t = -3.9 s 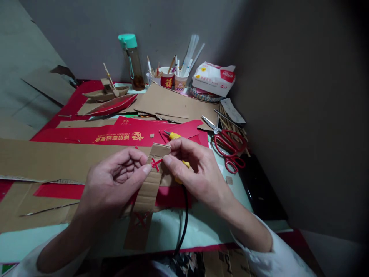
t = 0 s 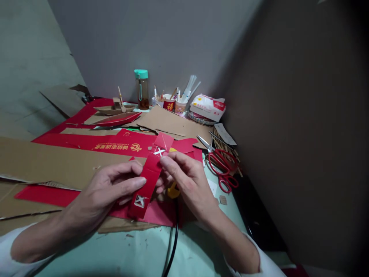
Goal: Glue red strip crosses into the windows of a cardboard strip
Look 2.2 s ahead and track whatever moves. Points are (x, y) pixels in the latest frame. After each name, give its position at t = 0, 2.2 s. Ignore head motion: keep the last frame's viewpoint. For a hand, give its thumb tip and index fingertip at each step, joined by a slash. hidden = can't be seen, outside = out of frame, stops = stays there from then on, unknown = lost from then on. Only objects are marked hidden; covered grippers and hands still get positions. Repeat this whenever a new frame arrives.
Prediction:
cardboard strip with red face and cross windows: (150, 176) (173, 158)
right hand: (160, 156)/(161, 169) (177, 159)/(168, 151)

